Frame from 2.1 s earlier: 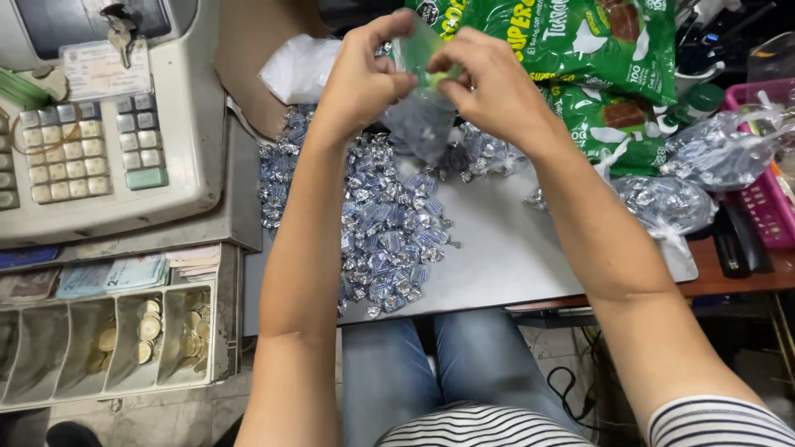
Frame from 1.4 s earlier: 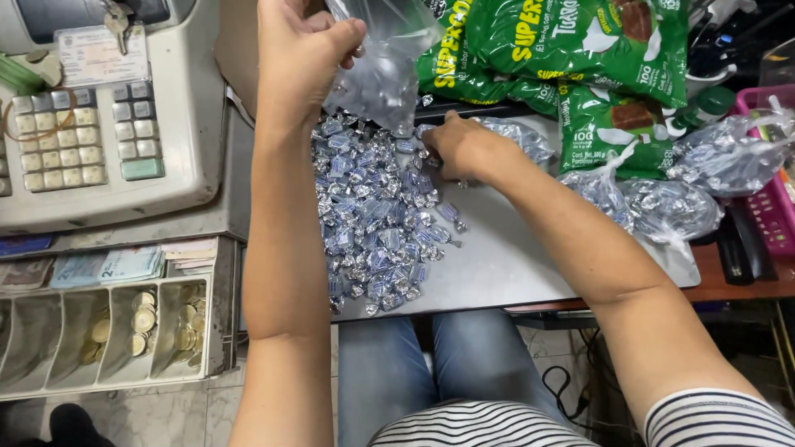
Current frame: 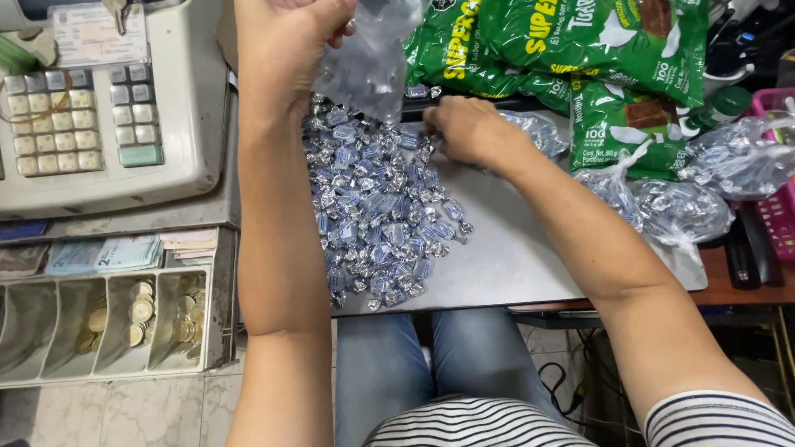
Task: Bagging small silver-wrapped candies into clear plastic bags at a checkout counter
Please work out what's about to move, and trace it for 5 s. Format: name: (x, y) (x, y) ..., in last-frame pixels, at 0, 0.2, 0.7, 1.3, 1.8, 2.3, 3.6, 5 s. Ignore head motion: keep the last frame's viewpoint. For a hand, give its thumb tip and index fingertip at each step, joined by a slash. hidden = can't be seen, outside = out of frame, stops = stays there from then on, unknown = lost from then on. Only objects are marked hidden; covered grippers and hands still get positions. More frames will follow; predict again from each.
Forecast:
clear plastic bag of candies: (370, 60) (376, 58) (377, 57) (446, 79) (446, 66) (432, 88) (490, 85) (373, 9)
silver-wrapped candy: hidden hidden hidden (507, 208) (495, 197) (432, 42) hidden hidden
left hand: (349, 9)/(338, 2) (352, 4)/(337, 5) (360, 2)/outside (427, 48)/outside (422, 44)/outside (417, 48)/outside outside/(480, 88) (463, 5)/outside
right hand: (445, 134)/(437, 134) (454, 111)/(436, 108) (437, 107)/(423, 110) (477, 104)/(482, 79) (510, 207)/(502, 203) (434, 83)/(431, 30) outside/(518, 29) outside/(563, 28)

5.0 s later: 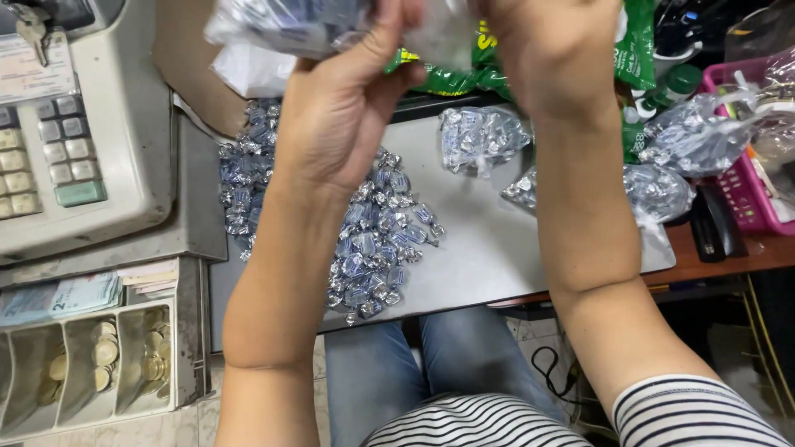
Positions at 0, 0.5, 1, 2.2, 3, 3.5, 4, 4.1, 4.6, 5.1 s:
clear plastic bag of candies: (304, 22) (364, 23) (432, 68) (386, 61) (499, 108) (488, 111) stops
clear plastic bag: hidden hidden hidden hidden hidden hidden outside outside (384, 55) (397, 66)
left hand: (392, 14)/outside (380, 22)/(373, 21) (405, 8)/outside (380, 20)/(377, 31) (477, 75)/(464, 55) (428, 59)/(428, 2) (418, 69)/(420, 20) (416, 64)/outside (358, 27)/(352, 17) outside
right hand: outside/(501, 27) (409, 29)/(393, 27) outside (391, 21)/(392, 7) unknown

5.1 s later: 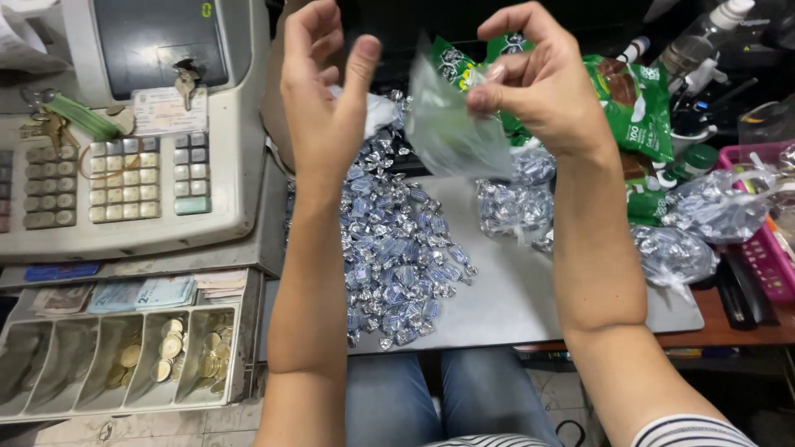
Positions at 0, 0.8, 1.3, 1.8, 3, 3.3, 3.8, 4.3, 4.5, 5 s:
clear plastic bag: (453, 124) (465, 122) (491, 118) (497, 31) (491, 101) (521, 64) (493, 74) (453, 95) (439, 64) (432, 101)
left hand: (380, 41)/(348, 9) (446, 112)/(433, 117) (457, 146)/(453, 141) (405, 78)/(405, 89) (478, 139)/(463, 133) (447, 110)/(438, 106) (410, 68)/(383, 41) (456, 85)/(413, 56) (461, 91)/(419, 65) (472, 118)/(418, 11)
right hand: (462, 95)/(484, 37) (464, 107)/(483, 55) (497, 72)/(548, 21) outside (503, 81)/(494, 35) (552, 20)/outside (567, 10)/outside (430, 99)/(439, 80) (452, 81)/(456, 58) (443, 124)/(436, 90)

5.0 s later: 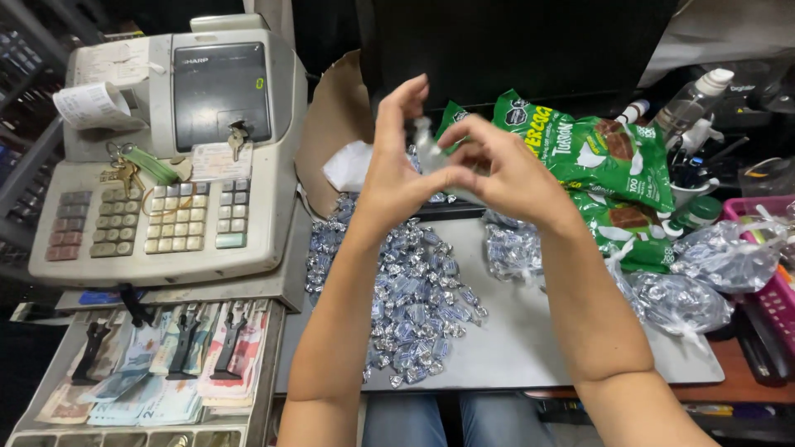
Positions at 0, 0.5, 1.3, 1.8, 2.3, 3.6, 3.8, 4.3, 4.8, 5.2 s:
clear plastic bag: (437, 159) (475, 134) (431, 174) (449, 146) (391, 121) (444, 184) (443, 187) (444, 188) (413, 181) (411, 178)
left hand: (470, 173)/(426, 90) (441, 150)/(422, 153) (446, 138)/(406, 129) (414, 161)/(394, 159) (346, 139)/(380, 129) (443, 196)/(443, 141) (444, 192)/(443, 140) (448, 189)/(446, 144) (413, 161)/(402, 158) (403, 159)/(398, 128)
right hand: (447, 178)/(441, 150) (524, 87)/(550, 72) (434, 171)/(466, 117) (500, 136)/(503, 126) (389, 266)/(405, 226) (454, 171)/(447, 155) (457, 182)/(450, 155) (460, 183)/(442, 136) (472, 255)/(447, 242) (456, 251)/(456, 240)

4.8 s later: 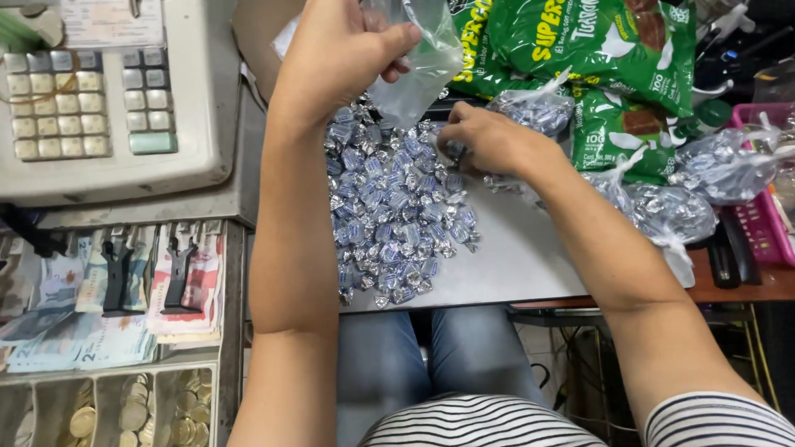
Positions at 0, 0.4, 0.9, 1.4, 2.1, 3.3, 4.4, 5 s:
clear plastic bag: (416, 62) (413, 58) (409, 48) (403, 44) (414, 54) (350, 25) (426, 75) (406, 60)
left hand: (418, 30)/(402, 25) (404, 26)/outside (403, 25)/outside (392, 21)/outside (412, 48)/outside outside (444, 48)/outside (388, 14)/(381, 9)
right hand: (470, 164)/(442, 148) (449, 158)/(450, 145) (444, 152)/(431, 132) (466, 148)/(449, 145) (482, 22)/(485, 5) (395, 110)/(370, 96) (436, 42)/(445, 2) (462, 155)/(451, 121)

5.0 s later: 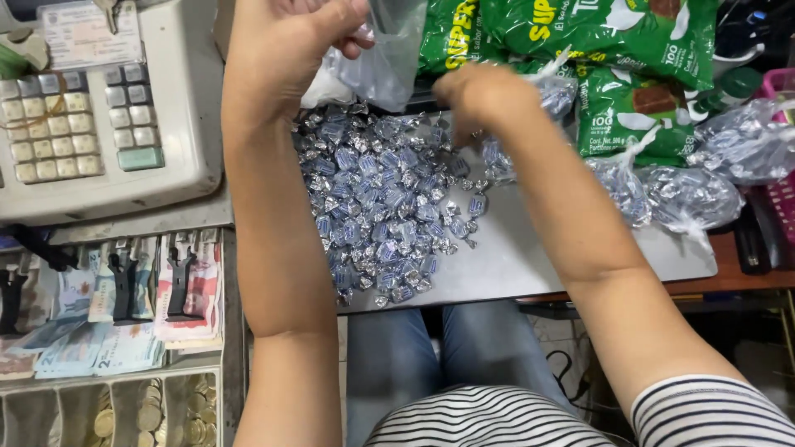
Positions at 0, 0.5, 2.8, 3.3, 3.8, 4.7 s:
clear plastic bag: (385, 56) (387, 58) (383, 74) (376, 75) (375, 73) (386, 92)
left hand: (362, 9)/(354, 5) (359, 8)/(354, 5) (378, 31)/(374, 31) (359, 29)/(352, 29) (366, 18)/(363, 26) (412, 46)/outside
right hand: (457, 148)/(445, 112) (416, 160)/(408, 140) unknown

